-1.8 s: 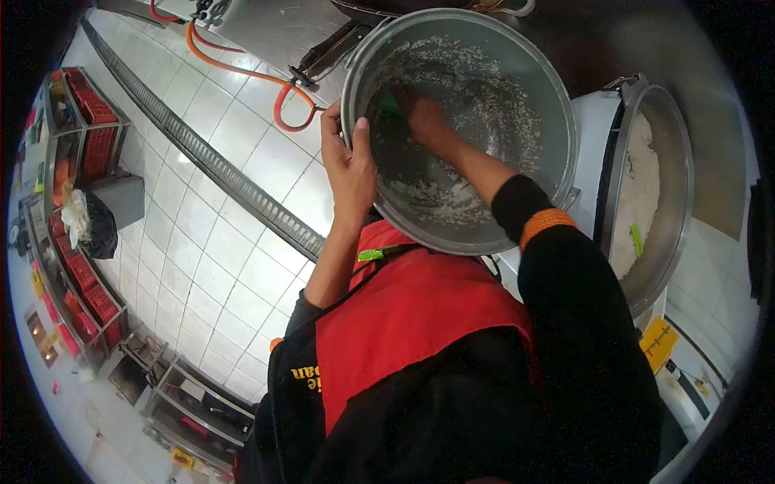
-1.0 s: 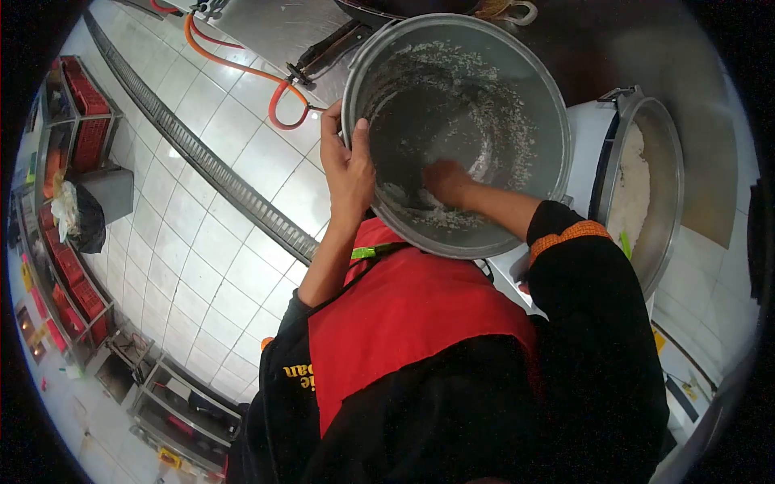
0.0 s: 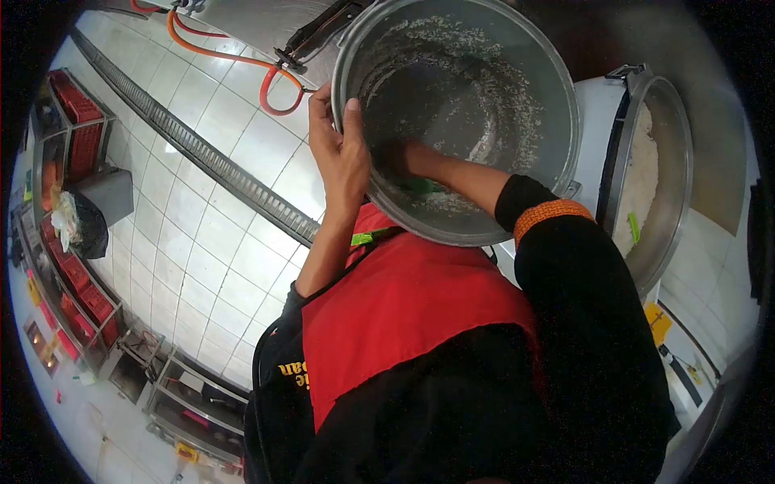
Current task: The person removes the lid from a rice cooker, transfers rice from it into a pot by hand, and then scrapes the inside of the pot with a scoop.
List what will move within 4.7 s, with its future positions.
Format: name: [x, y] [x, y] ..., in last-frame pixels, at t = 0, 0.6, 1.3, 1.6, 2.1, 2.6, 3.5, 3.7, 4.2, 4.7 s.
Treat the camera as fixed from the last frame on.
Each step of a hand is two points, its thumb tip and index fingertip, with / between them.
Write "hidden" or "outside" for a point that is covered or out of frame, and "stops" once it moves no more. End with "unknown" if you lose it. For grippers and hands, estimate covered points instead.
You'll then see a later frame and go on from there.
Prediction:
large grey metal pot: [457, 120] [467, 123] [458, 137] [454, 137] [454, 137] [463, 129] [464, 117] [461, 116] [468, 119] [458, 117]
small green plastic bowl: [420, 184] [568, 106] [432, 161] [434, 203] [411, 180] [386, 182] [626, 233] [620, 221] [619, 231] [619, 231]
lime green rice paddle: [633, 227] [633, 227] [633, 227] [633, 227] [633, 227] [633, 227] hidden hidden [665, 215] [645, 139]
left hand: [354, 97]/[344, 83] [358, 99]/[348, 84] [364, 130]/[342, 95] [359, 132]/[338, 100] [358, 128]/[338, 98] [365, 126]/[333, 101] [363, 100]/[347, 77] [362, 99]/[343, 73] [375, 100]/[355, 77] [364, 97]/[345, 78]
right hand: [388, 156]/[385, 151] [583, 78]/[564, 56] [442, 151]/[432, 140] [419, 175]/[419, 174] [414, 160]/[410, 155] [381, 161]/[377, 154] [637, 217]/[640, 205] [630, 206]/[631, 205] [669, 212]/[669, 214] [644, 137]/[645, 135]

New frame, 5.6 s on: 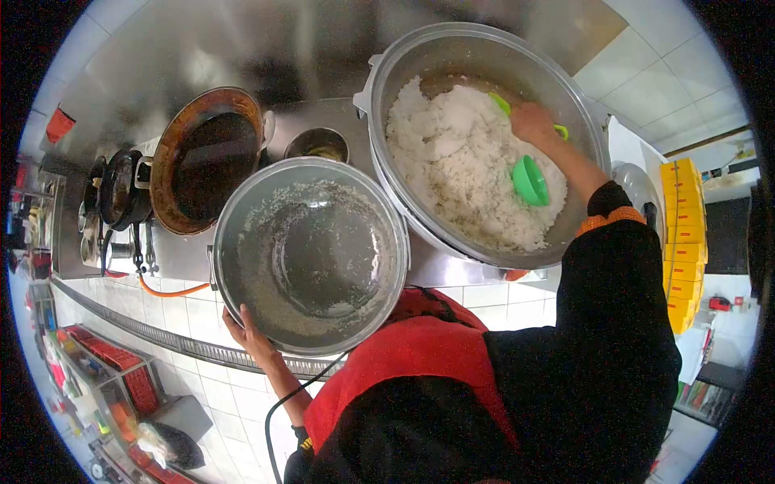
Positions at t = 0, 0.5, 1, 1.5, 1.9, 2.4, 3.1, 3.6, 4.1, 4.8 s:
large grey metal pot: [310, 255] [310, 255] [306, 260] [312, 284] [331, 309] [337, 316] [332, 322] [327, 328] [330, 333] [328, 340]
lime green rice paddle: [526, 117] [524, 172] [512, 201] [518, 205] [518, 205] [520, 207] [378, 370] [383, 344] [374, 351] [376, 345]
left hand: [241, 303]/[234, 296] [241, 303]/[231, 295] [226, 280]/[223, 273] [226, 304]/[224, 289] [271, 378]/[256, 367] [265, 385]/[246, 371] [255, 353]/[248, 336] [260, 353]/[255, 336] [270, 369]/[264, 355] [289, 390]/[283, 378]
right hand: [519, 114]/[523, 114] [518, 176]/[511, 157] [496, 192]/[492, 180] [367, 287]/[363, 282] [370, 363]/[362, 356] [510, 204]/[511, 189] [374, 379]/[367, 372] [370, 361]/[368, 355] [366, 362]/[365, 355] [363, 354]/[359, 346]

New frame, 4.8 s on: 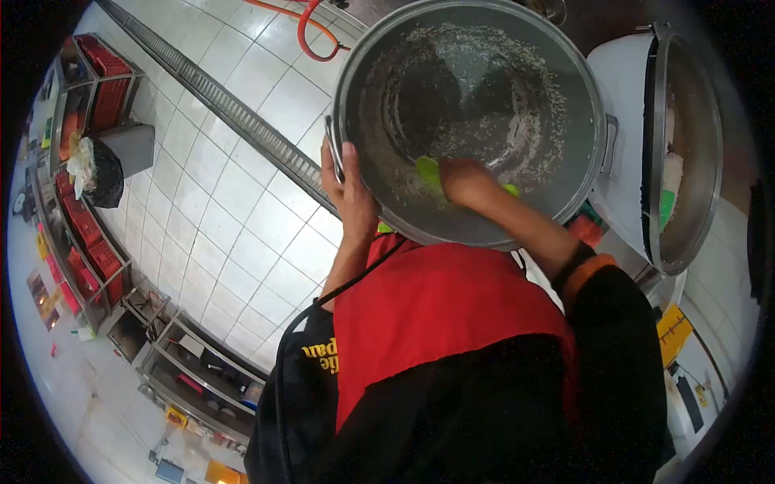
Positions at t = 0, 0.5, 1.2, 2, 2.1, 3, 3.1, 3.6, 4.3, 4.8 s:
large grey metal pot: [469, 123] [463, 120] [443, 111] [439, 111] [442, 110] [443, 96] [443, 94] [430, 87] [426, 95] [432, 96]
lime green rice paddle: [458, 180] [444, 192] [438, 175] [439, 179] [440, 169] [428, 167] [435, 165] [411, 144] [404, 142] [415, 135]
left hand: [350, 141]/[343, 124] [347, 153]/[341, 142] [326, 134]/[324, 118] [331, 161]/[327, 149] [327, 157]/[328, 149] [322, 93]/[332, 81] [320, 85]/[335, 72] [301, 111]/[316, 100] [310, 140]/[316, 127] [313, 126]/[324, 118]
right hand: [446, 176]/[443, 165] [442, 187]/[436, 168] [427, 171]/[420, 151] [424, 176]/[419, 156] [429, 168]/[425, 146] [418, 163]/[413, 144] [422, 162]/[419, 145] [402, 146]/[403, 127] [390, 135]/[390, 117] [400, 139]/[403, 129]

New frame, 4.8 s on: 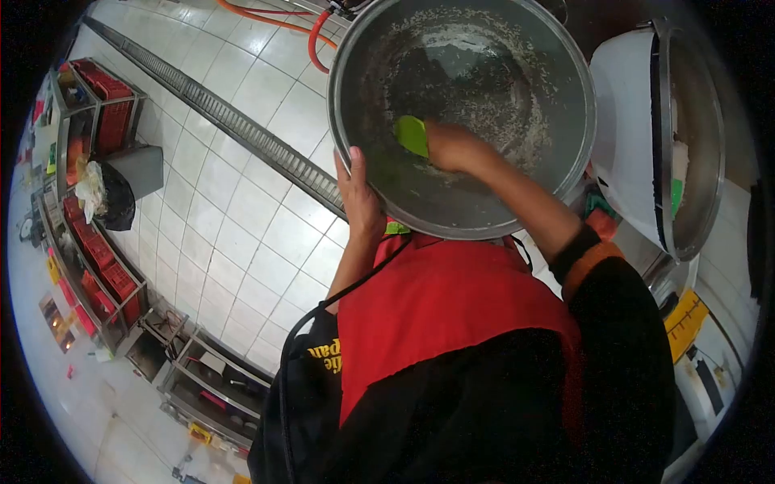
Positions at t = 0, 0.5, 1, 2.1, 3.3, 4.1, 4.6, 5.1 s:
large grey metal pot: [463, 109] [469, 109] [478, 109] [482, 106] [487, 108] [484, 105] [466, 113] [470, 123]
lime green rice paddle: [441, 145] [444, 155] [436, 155] [443, 150] [451, 139] [451, 158] [428, 154] [440, 166]
left hand: [350, 142]/[357, 133] [352, 124]/[362, 113] [370, 83]/[370, 73] [369, 88]/[379, 82] [372, 77]/[374, 61] [371, 99]/[364, 86] [340, 68]/[344, 51] [334, 98]/[336, 76]
right hand: [428, 150]/[429, 139] [437, 155]/[432, 137] [428, 157]/[425, 138] [435, 150]/[432, 135] [440, 142]/[432, 129] [439, 155]/[436, 137] [420, 150]/[417, 128] [429, 161]/[428, 145]

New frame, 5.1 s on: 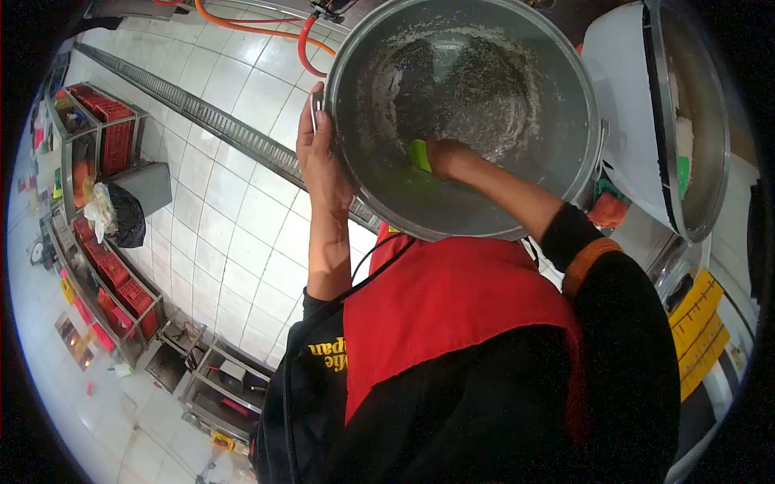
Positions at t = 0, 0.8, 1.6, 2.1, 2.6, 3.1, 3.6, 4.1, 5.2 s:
large grey metal pot: [463, 115] [477, 114] [480, 119] [487, 115] [488, 114] [490, 112] [493, 110] [483, 100] [481, 99]
lime green rice paddle: [441, 161] [448, 156] [458, 161] [448, 149] [458, 167] [467, 170] [464, 144] [448, 154] [436, 127]
left hand: [322, 104]/[322, 81] [351, 148]/[338, 124] [362, 149]/[357, 130] [353, 109]/[360, 94] [374, 102]/[369, 86] [376, 107]/[374, 90] [379, 120]/[373, 105] [371, 124]/[363, 111] [374, 123]/[366, 108]
right hand: [429, 157]/[427, 140] [436, 158]/[431, 136] [441, 167]/[433, 151] [443, 149]/[443, 127] [439, 165]/[438, 139] [451, 163]/[446, 146] [446, 148]/[439, 127] [433, 146]/[430, 133] [422, 125]/[421, 105]

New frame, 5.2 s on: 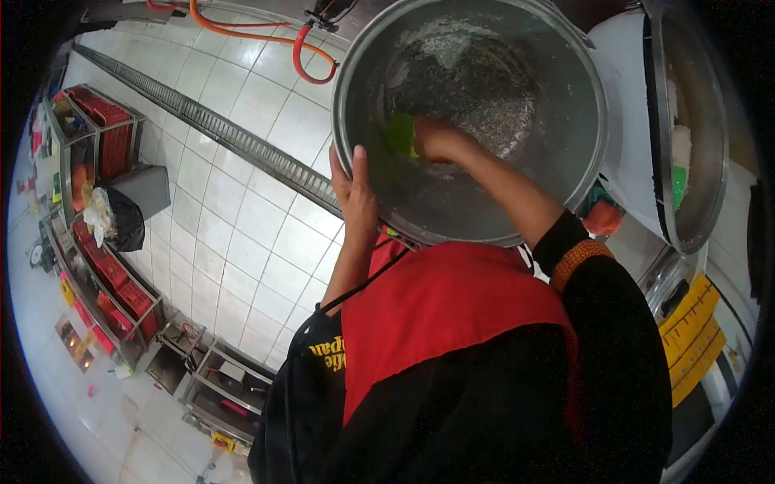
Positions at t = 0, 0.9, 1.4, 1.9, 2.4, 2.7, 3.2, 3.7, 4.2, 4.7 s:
large grey metal pot: [470, 117] [481, 118] [487, 114] [493, 112] [492, 110] [488, 110] [495, 115] [497, 119] stops
lime green rice paddle: [427, 140] [443, 108] [447, 163] [464, 86] [476, 90] [444, 110] [448, 121] [488, 146] [502, 108] [481, 127]
left hand: [362, 143]/[355, 127] [372, 133]/[363, 115] [381, 106]/[374, 88] [393, 84]/[385, 65] [405, 41]/[404, 29] [419, 37]/[419, 23] [432, 36]/[432, 19] [432, 38]/[432, 21] [431, 39]/[434, 22] [410, 59]/[405, 42]
right hand: [413, 138]/[413, 118] [439, 116]/[434, 87] [419, 148]/[412, 134] [451, 81]/[452, 70] [464, 97]/[455, 86] [420, 108]/[410, 99] [420, 120]/[409, 114] [473, 143]/[472, 136] [492, 107]/[483, 98] [466, 127]/[451, 113]

